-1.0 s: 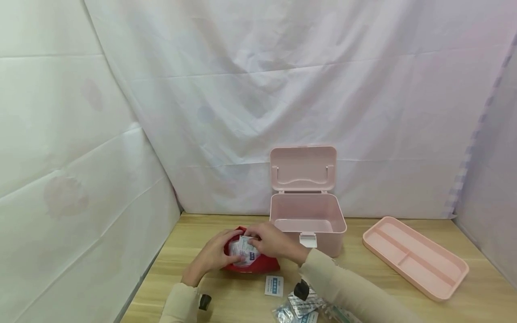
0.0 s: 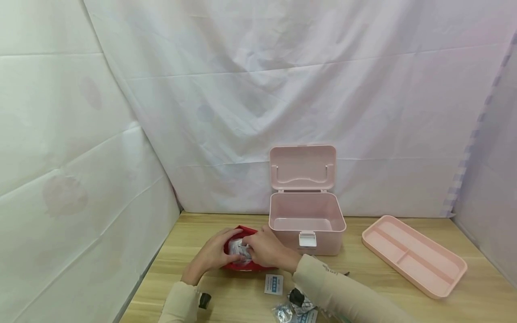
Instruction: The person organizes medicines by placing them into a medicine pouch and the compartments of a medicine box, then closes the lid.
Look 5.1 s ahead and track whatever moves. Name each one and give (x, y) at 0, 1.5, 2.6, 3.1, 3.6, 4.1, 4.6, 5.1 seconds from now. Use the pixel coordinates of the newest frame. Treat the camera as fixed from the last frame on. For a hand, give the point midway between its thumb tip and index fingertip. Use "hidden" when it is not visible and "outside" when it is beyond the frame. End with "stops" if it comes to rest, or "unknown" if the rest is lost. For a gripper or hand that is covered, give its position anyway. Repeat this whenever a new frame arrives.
right hand: (245, 252) (245, 255) (271, 281) (277, 285) (273, 289) stops

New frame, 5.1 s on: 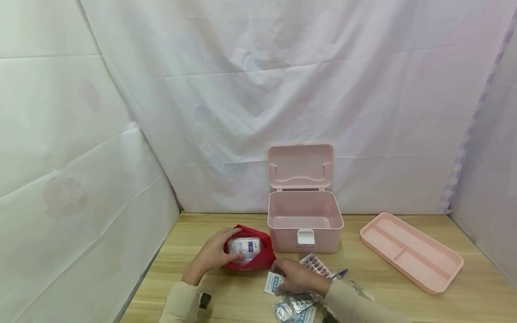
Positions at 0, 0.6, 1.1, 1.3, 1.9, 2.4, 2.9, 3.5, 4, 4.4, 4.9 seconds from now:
white and blue wipe packet: (274, 284) (274, 285) (276, 283) (276, 284) (275, 283) (274, 268) (266, 251) (250, 242) (244, 243) (243, 247) (243, 250)
right hand: (273, 287) (274, 287) (274, 286) (276, 288) (273, 279) (271, 263) (264, 245) (247, 237) (241, 238) (241, 242) (242, 248)

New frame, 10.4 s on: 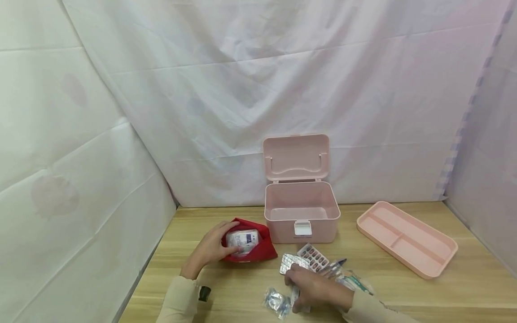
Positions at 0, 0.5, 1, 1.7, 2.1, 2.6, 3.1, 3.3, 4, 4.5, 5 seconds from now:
white and blue wipe packet: (299, 301) (298, 299) (299, 298) (297, 294) (292, 286) (279, 291) (274, 286) (268, 279) (256, 240) (245, 233) (241, 239)
right hand: (291, 302) (297, 300) (299, 299) (291, 292) (286, 284) (275, 288) (267, 284) (263, 276) (253, 237) (245, 230) (241, 238)

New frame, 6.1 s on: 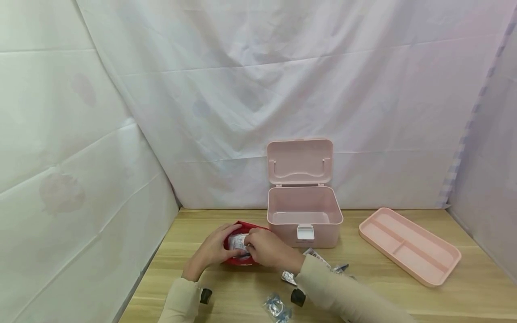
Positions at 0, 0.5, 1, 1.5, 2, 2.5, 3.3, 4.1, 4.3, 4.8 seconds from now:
left hand: (242, 241) (242, 240) (242, 240) (244, 240) (243, 240) (239, 239) (227, 236) (224, 241) stops
right hand: (246, 250) (275, 249) (277, 252) (250, 282) (227, 279) (227, 267) (222, 255) stops

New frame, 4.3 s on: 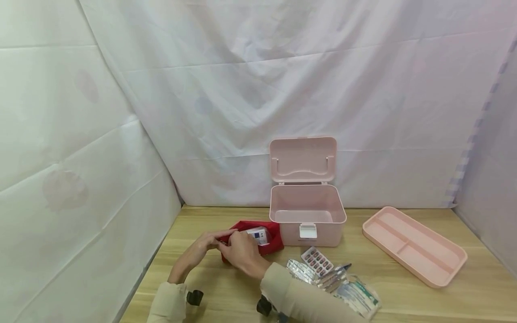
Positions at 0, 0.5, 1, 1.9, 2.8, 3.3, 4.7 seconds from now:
left hand: (227, 239) (226, 242) (227, 242) (227, 247) (232, 246) (233, 248) (223, 250)
right hand: (223, 252) (224, 253) (225, 252) (234, 249) (240, 250) (242, 259) (254, 250)

